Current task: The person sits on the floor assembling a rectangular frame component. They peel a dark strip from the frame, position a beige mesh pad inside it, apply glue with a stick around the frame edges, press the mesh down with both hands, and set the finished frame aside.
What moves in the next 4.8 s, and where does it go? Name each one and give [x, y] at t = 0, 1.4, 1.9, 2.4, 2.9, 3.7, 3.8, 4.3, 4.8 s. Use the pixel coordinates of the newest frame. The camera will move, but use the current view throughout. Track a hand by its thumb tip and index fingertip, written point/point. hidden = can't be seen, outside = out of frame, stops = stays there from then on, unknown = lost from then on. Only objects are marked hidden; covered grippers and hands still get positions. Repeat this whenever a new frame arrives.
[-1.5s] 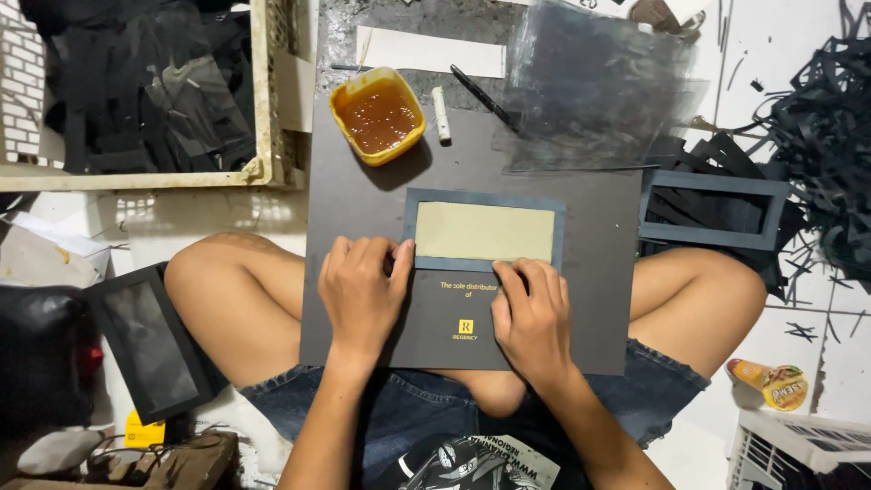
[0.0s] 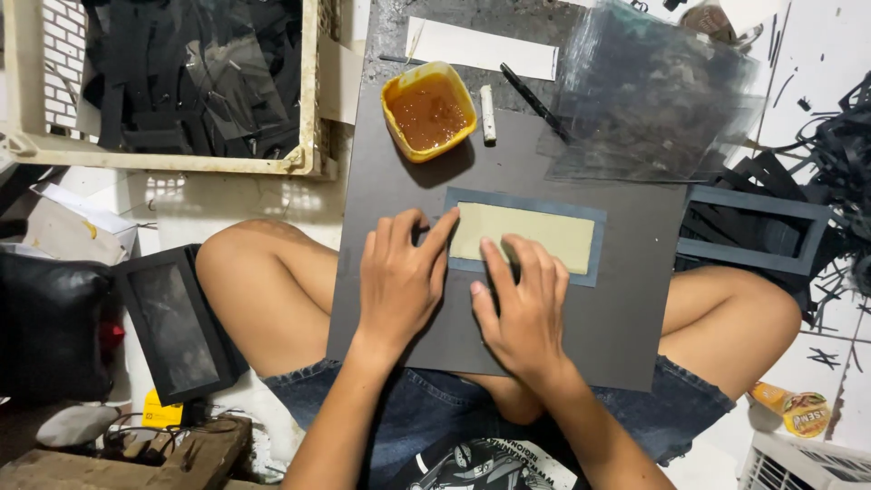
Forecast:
left hand: [447, 239]/[458, 213] [451, 231]/[465, 203] [455, 247]/[461, 199] [446, 243]/[456, 199] [457, 256]/[463, 206] [517, 299]/[525, 261] [520, 299]/[524, 260] [488, 253]/[489, 209] [464, 221]/[468, 183]
right hand: [474, 280]/[480, 241] [608, 253]/[610, 221] [595, 267]/[604, 226] [603, 264]/[605, 227] [574, 272]/[606, 224] [544, 301]/[554, 266] [549, 300]/[558, 262] [541, 264]/[553, 227] [539, 234]/[541, 199]

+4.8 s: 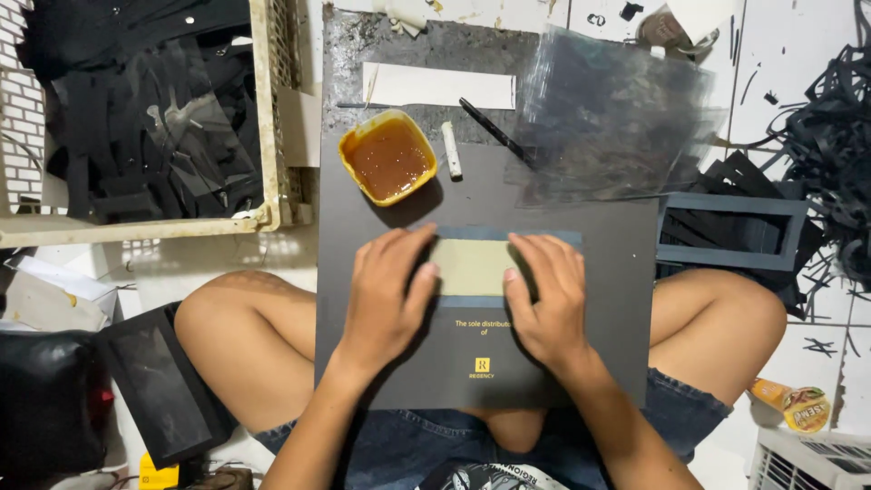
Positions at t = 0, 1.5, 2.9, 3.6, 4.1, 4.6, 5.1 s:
white glue applicator stick: [450, 150] [510, 207] [492, 203] [547, 251] [474, 247] [453, 244] [545, 249]
left hand: [433, 264]/[434, 226] [404, 235]/[400, 231] [400, 233]/[400, 235] [403, 240]/[405, 240] stops
right hand: [509, 269]/[508, 234] [517, 220]/[527, 194] [511, 198]/[503, 190] [556, 259]/[563, 244] [481, 253]/[475, 245] [452, 251]/[449, 242] [549, 257]/[546, 250]

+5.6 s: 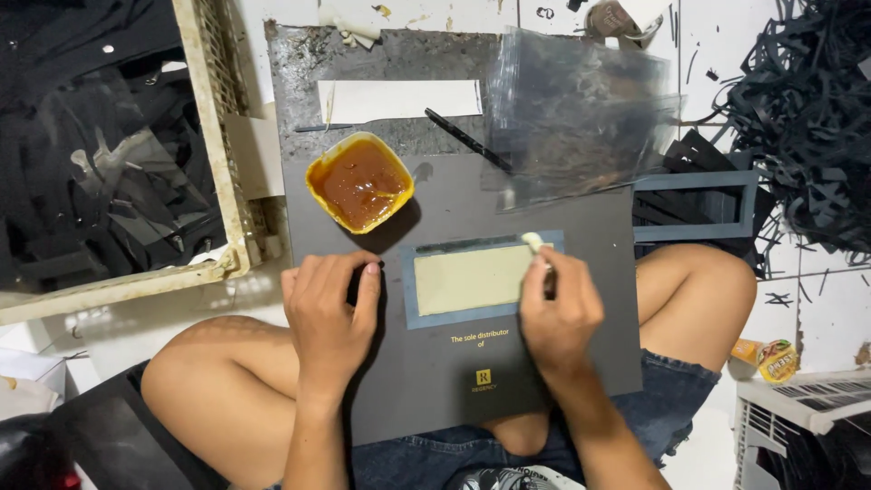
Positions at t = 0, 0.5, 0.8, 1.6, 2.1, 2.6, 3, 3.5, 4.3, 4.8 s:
white glue applicator stick: [538, 249] [486, 256] [568, 250] [455, 264] [571, 252] [571, 249] [539, 248] [583, 250] [607, 270] [461, 210]
right hand: [542, 257]/[539, 253] [489, 265]/[482, 256] [570, 252]/[569, 249] [469, 268]/[466, 258] [578, 258]/[578, 249] [573, 256]/[572, 251] [543, 267]/[546, 249] [590, 262]/[589, 243] [617, 274]/[608, 260] [470, 226]/[469, 198]

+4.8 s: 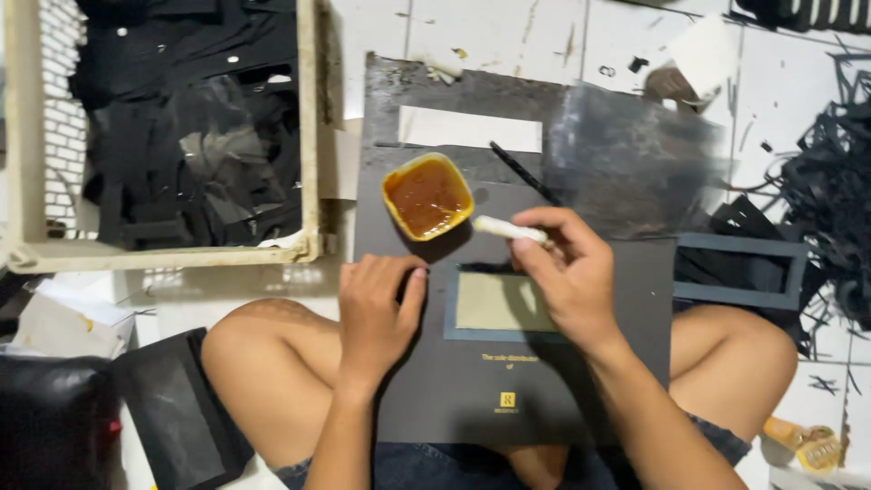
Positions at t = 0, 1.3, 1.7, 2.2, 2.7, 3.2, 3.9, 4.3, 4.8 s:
white glue applicator stick: [510, 230] [675, 286] [617, 300] [614, 316] [611, 303] [612, 309] [611, 321] [609, 326] [609, 341]
right hand: [517, 246]/[519, 221] [692, 299]/[693, 274] [621, 305]/[618, 293] [617, 318]/[613, 311] [617, 303]/[612, 297] [617, 307]/[613, 302] [617, 320]/[611, 316] [614, 325]/[607, 320] [616, 340]/[609, 334]

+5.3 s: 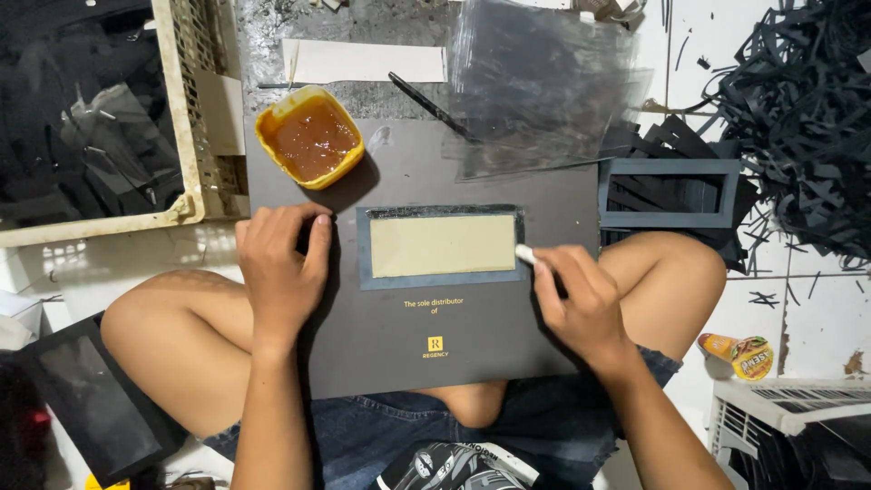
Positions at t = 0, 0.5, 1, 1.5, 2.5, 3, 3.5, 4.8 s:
white glue applicator stick: [532, 259] [516, 229] [327, 134] [350, 140] [563, 258] [541, 284] [598, 329] [484, 294]
right hand: [539, 260]/[532, 254] [538, 222]/[527, 216] [339, 144]/[323, 128] [362, 140]/[351, 133] [570, 270]/[567, 251] [549, 290]/[544, 280] [611, 342]/[614, 331] [483, 296]/[486, 286]

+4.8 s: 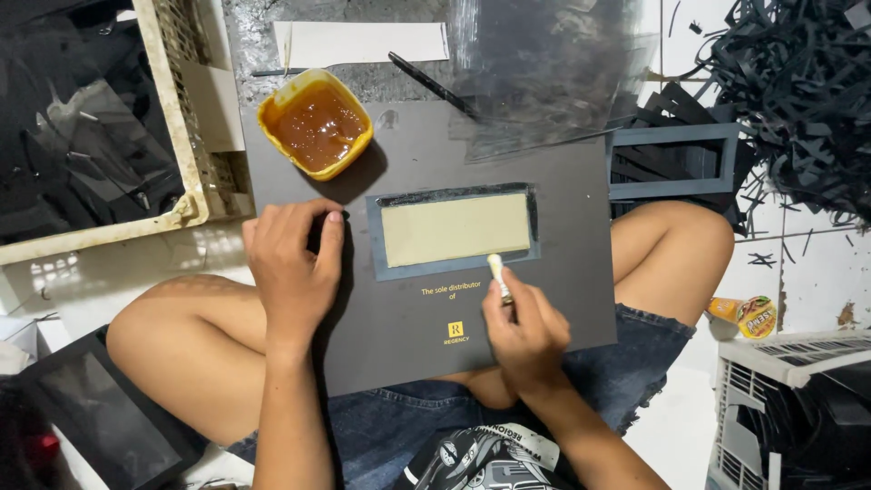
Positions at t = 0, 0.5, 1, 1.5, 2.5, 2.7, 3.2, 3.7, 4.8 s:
white glue applicator stick: [499, 278] [508, 276] [421, 282] [415, 284] [539, 269] [560, 269] [558, 269] [561, 260] [437, 181]
right hand: [498, 280]/[501, 269] [510, 280]/[511, 270] [424, 293]/[419, 279] [418, 295]/[408, 283] [537, 281]/[531, 270] [564, 277]/[560, 265] [563, 274]/[555, 264] [563, 261]/[558, 253] [453, 182]/[452, 157]

